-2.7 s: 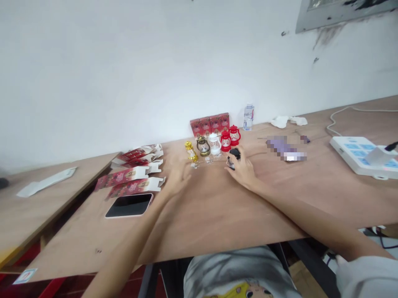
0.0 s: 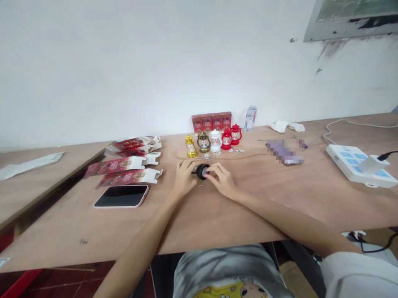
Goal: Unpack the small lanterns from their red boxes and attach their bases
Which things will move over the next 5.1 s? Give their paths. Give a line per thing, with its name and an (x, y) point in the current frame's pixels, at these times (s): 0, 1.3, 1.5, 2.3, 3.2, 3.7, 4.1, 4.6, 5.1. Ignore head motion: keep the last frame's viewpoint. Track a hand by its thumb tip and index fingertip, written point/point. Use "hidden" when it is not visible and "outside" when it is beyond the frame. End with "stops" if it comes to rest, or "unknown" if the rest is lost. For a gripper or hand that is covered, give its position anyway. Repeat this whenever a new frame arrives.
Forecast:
left hand: (199, 174)/(203, 164) (192, 172)/(199, 163) (194, 172)/(199, 165) (194, 174)/(199, 166) (186, 173)/(196, 163) (192, 173)/(200, 164) (194, 172)/(200, 166) (195, 173)/(201, 166) (197, 174)/(201, 166)

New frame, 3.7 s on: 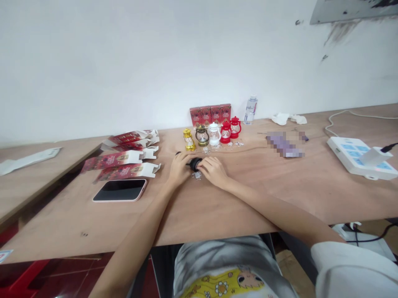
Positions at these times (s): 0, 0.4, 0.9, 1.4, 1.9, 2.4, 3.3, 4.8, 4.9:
black mini lantern: (193, 164) (193, 165) (193, 165) (193, 166) (192, 163) (192, 164) (182, 157) (186, 158) (186, 158)
left hand: (190, 167)/(197, 158) (192, 166)/(198, 159) (193, 167)/(198, 160) (194, 168)/(199, 160) (193, 167)/(196, 157) (191, 167)/(196, 158) (185, 161)/(192, 156) (195, 174)/(181, 149) unknown
right hand: (198, 166)/(198, 168) (198, 168)/(199, 169) (198, 168)/(199, 169) (200, 167)/(199, 169) (198, 167)/(196, 165) (199, 167)/(198, 169) (198, 174)/(196, 169) (197, 182)/(198, 168) (199, 182)/(197, 167)

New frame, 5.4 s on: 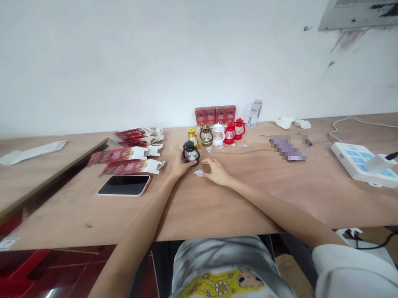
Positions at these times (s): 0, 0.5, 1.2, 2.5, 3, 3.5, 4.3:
red lantern box: (200, 117) (200, 117) (200, 117) (197, 114) (217, 119) (215, 160) (207, 163)
left hand: (197, 162)/(190, 150) (186, 163)/(184, 148) (180, 162)/(178, 151) unknown
right hand: (199, 176)/(201, 164) (199, 154)/(199, 147) unknown

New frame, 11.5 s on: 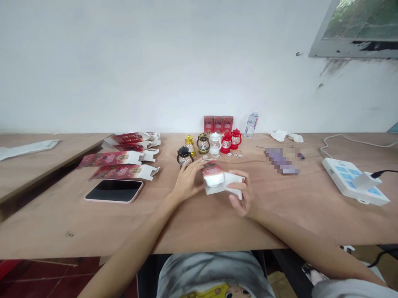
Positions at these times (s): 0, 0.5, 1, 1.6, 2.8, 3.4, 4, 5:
red lantern box: (215, 178) (213, 171) (205, 162) (188, 159) (200, 165) (192, 160) (189, 161) (173, 155)
white mini lantern: hidden hidden (232, 160) (237, 168) stops
left hand: (207, 183)/(208, 167) (205, 180)/(213, 176) (199, 174)/(203, 167) (182, 162)/(181, 157) (204, 174)/(192, 162) (196, 169)/(193, 162) (183, 163)/(196, 159) (168, 157)/(179, 156)
right hand: (230, 195)/(226, 187) (224, 177)/(225, 177) (239, 162)/(240, 162) (245, 157)/(245, 158) (216, 188)/(218, 184) (217, 188)/(214, 173) (220, 188)/(214, 177) (222, 188)/(225, 168)

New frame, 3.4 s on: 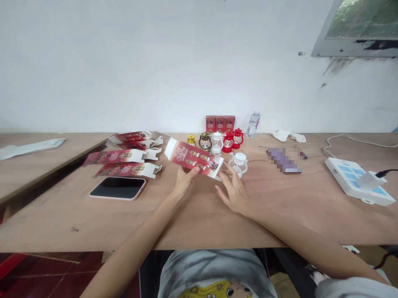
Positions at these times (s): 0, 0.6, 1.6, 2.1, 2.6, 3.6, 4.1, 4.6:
red lantern box: (195, 158) (192, 158) (176, 153) (111, 133) (115, 130) (74, 244) stops
white mini lantern: (238, 165) (238, 165) (238, 165) (238, 168) (237, 167) (224, 169) (218, 171) (222, 179)
left hand: (199, 167)/(196, 160) (186, 161)/(198, 158) (171, 155)/(182, 154) (116, 133)/(105, 136) (122, 142)/(121, 144) (225, 180)/(219, 171) (219, 181)/(213, 174) (223, 187)/(219, 178)
right hand: (219, 186)/(216, 171) (222, 186)/(216, 175) (223, 186)/(227, 166) (239, 169)/(243, 155) (237, 170)/(240, 156) (229, 172)/(238, 156) (220, 181)/(225, 176) (216, 181)/(220, 169)

